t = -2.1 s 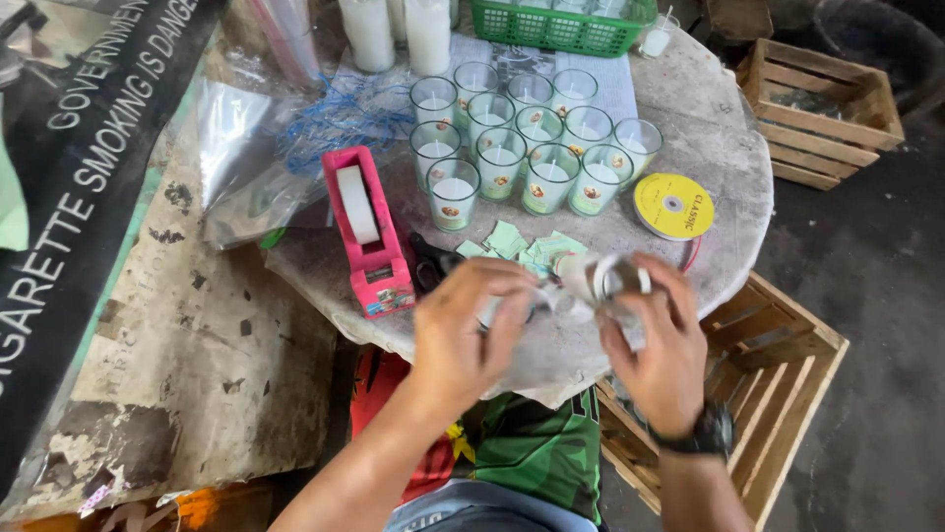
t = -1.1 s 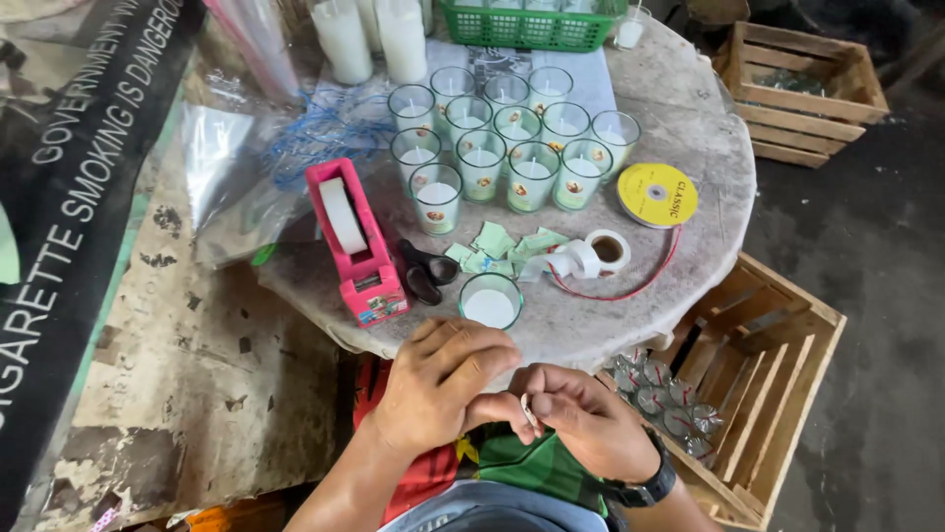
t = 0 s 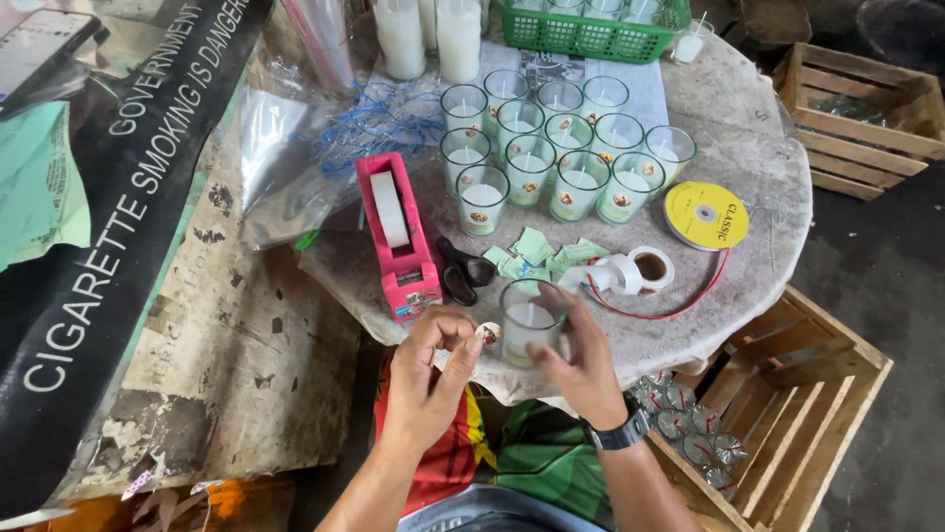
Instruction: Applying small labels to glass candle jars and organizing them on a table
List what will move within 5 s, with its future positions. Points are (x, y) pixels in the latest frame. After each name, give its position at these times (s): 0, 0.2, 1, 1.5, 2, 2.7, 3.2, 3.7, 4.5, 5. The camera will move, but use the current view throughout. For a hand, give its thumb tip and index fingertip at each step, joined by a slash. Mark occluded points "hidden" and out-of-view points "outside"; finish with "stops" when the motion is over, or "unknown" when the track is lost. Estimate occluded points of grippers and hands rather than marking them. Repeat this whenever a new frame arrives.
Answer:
small round label: (487, 334) (530, 350) (546, 349) (552, 360) (562, 353) (575, 344) (739, 94) (652, 106) hidden hidden
glass candle jar: (532, 322) (555, 341) (555, 343) (555, 351) (549, 356) (573, 338) (752, 87) (660, 91) (656, 107) (656, 107)
black-handled scissors: (455, 260) (455, 260) (455, 260) (455, 260) (455, 260) (455, 260) (455, 260) (455, 260) (455, 260) (480, 261)
left hand: (475, 340)/(471, 343) (520, 350)/(515, 359) (538, 346)/(524, 356) (546, 355)/(511, 356) (553, 356)/(505, 336) (500, 347)/(504, 319) (521, 347)/(526, 330) unknown
right hand: (535, 346)/(542, 286) (576, 340)/(557, 299) (557, 350)/(565, 293) (573, 364)/(564, 294) (600, 352)/(563, 304) (584, 335)/(579, 289) (741, 102)/(801, 37) (663, 106)/(663, 62) (721, 152)/(728, 132) (449, 306)/(451, 240)

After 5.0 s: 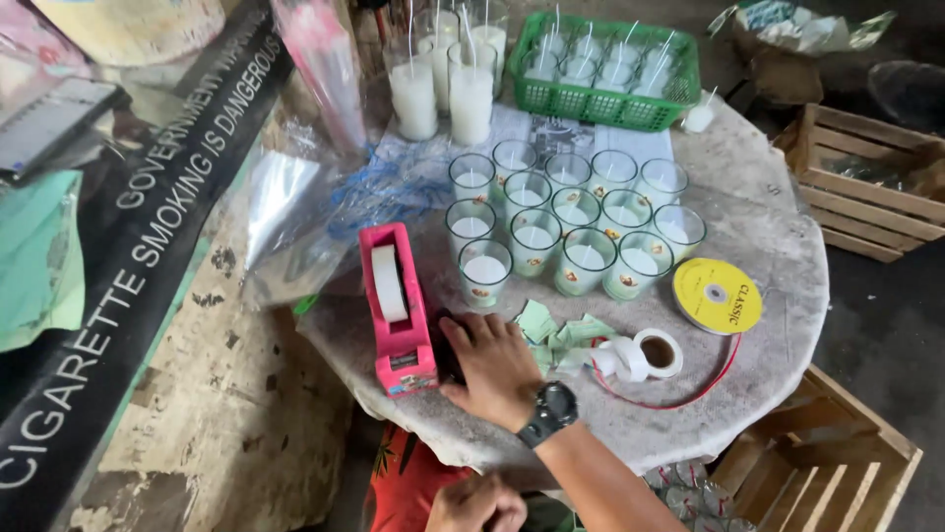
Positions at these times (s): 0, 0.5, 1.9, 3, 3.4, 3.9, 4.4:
black-handled scissors: (475, 342) (507, 353) (539, 75) (524, 95) (533, 81) (537, 78) (540, 67)
left hand: (506, 500)/(515, 515) (480, 457)/(490, 455) (533, 107)/(514, 86) (534, 111)/(532, 116) (533, 83)/(523, 78) (545, 58)/(535, 74) (545, 54)/(530, 57)
right hand: (439, 390)/(445, 320) (528, 406)/(526, 333) (804, 215)/(839, 194) (792, 209)/(815, 197) (796, 213)/(816, 195) (665, 94)/(669, 66) (649, 112)/(657, 78)

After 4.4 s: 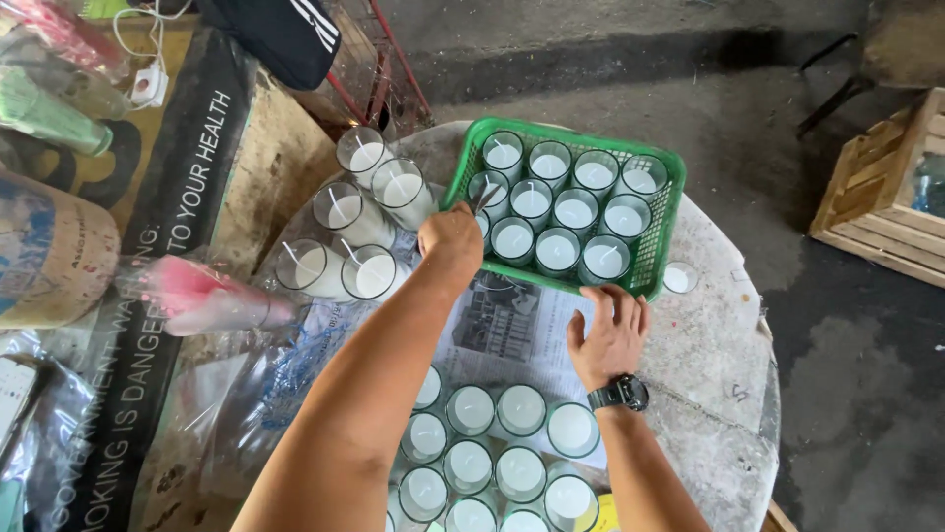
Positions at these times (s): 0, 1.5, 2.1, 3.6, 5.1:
black-handled scissors: (477, 207) (491, 166) (488, 151) (540, 166) (485, 205)
left hand: (465, 229)/(453, 222) (479, 182)/(473, 185) (474, 178)/(472, 179) (512, 184)/(516, 167) (457, 222)/(459, 218)
right hand: (579, 317)/(585, 290) (580, 317)/(587, 288) (588, 302)/(591, 284) (563, 148)/(555, 149) (588, 152)/(582, 163)

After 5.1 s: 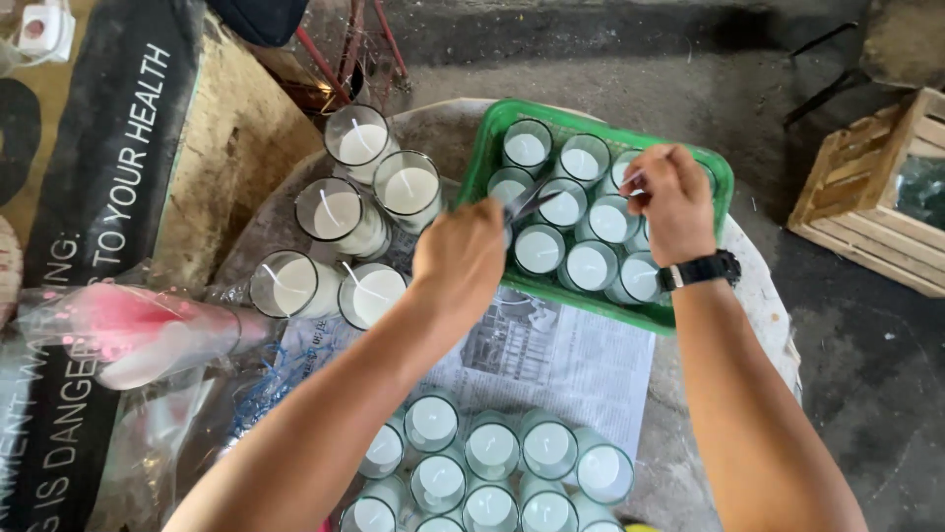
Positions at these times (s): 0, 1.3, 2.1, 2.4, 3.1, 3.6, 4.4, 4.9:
black-handled scissors: (515, 214) (521, 291) (573, 281) (597, 253) (594, 237) (603, 210) (613, 193) (654, 207)
left hand: (481, 235)/(482, 228) (484, 332)/(487, 312) (537, 329)/(542, 295) (562, 296)/(565, 256) (549, 288)/(558, 249) (556, 247)/(564, 211) (565, 238)/(579, 190) (597, 238)/(624, 185)
right hand: (646, 158)/(637, 171) (738, 478)/(738, 482) stops

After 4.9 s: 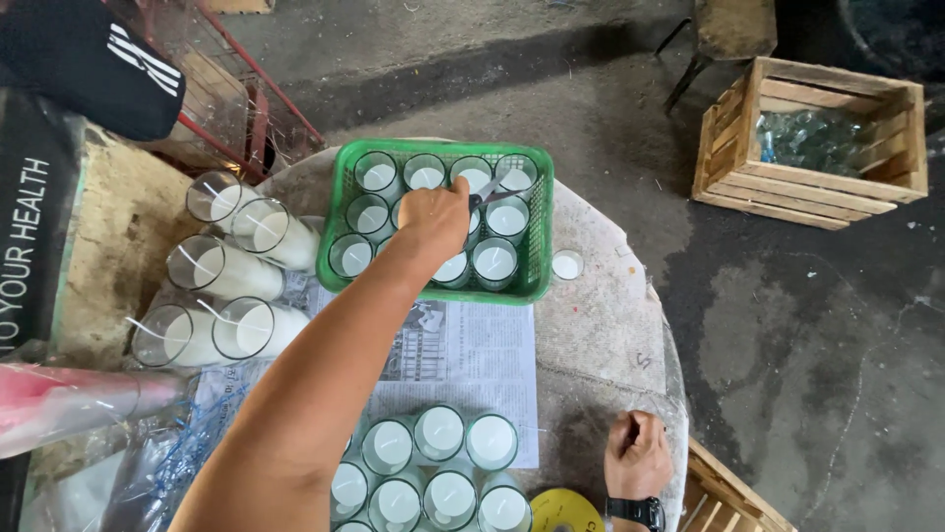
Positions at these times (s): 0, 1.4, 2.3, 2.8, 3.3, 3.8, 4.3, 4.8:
black-handled scissors: (481, 197) (466, 242) (473, 239) (452, 234) (480, 233) (479, 228) (440, 242) (474, 274)
left hand: (441, 232)/(454, 184) (422, 266)/(429, 240) (431, 267)/(444, 234) (411, 251)/(420, 233) (440, 251)/(450, 223) (434, 241)/(449, 218) (410, 272)/(409, 253) (441, 301)/(445, 281)

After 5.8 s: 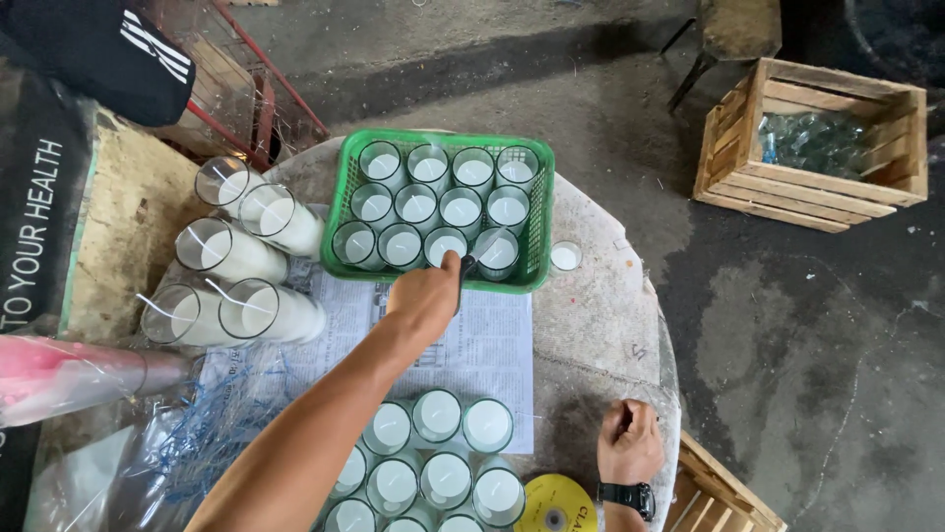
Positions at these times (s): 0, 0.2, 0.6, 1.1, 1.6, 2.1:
black-handled scissors: (472, 260) (449, 265) (394, 351) (342, 389) (295, 430) (263, 436)
green plastic basket of candles: (439, 210) (439, 210) (439, 210) (439, 210) (459, 217) (446, 220)
left hand: (431, 296)/(443, 270) (422, 311)/(423, 285) (361, 407)/(366, 363) (325, 452)/(315, 408) (277, 489)/(273, 444) (250, 492)/(246, 448)
right hand: (622, 404)/(622, 411) (622, 405)/(623, 411) (625, 409)/(626, 409) (518, 303)/(512, 311) (482, 280)/(483, 274) (472, 283)/(477, 277)

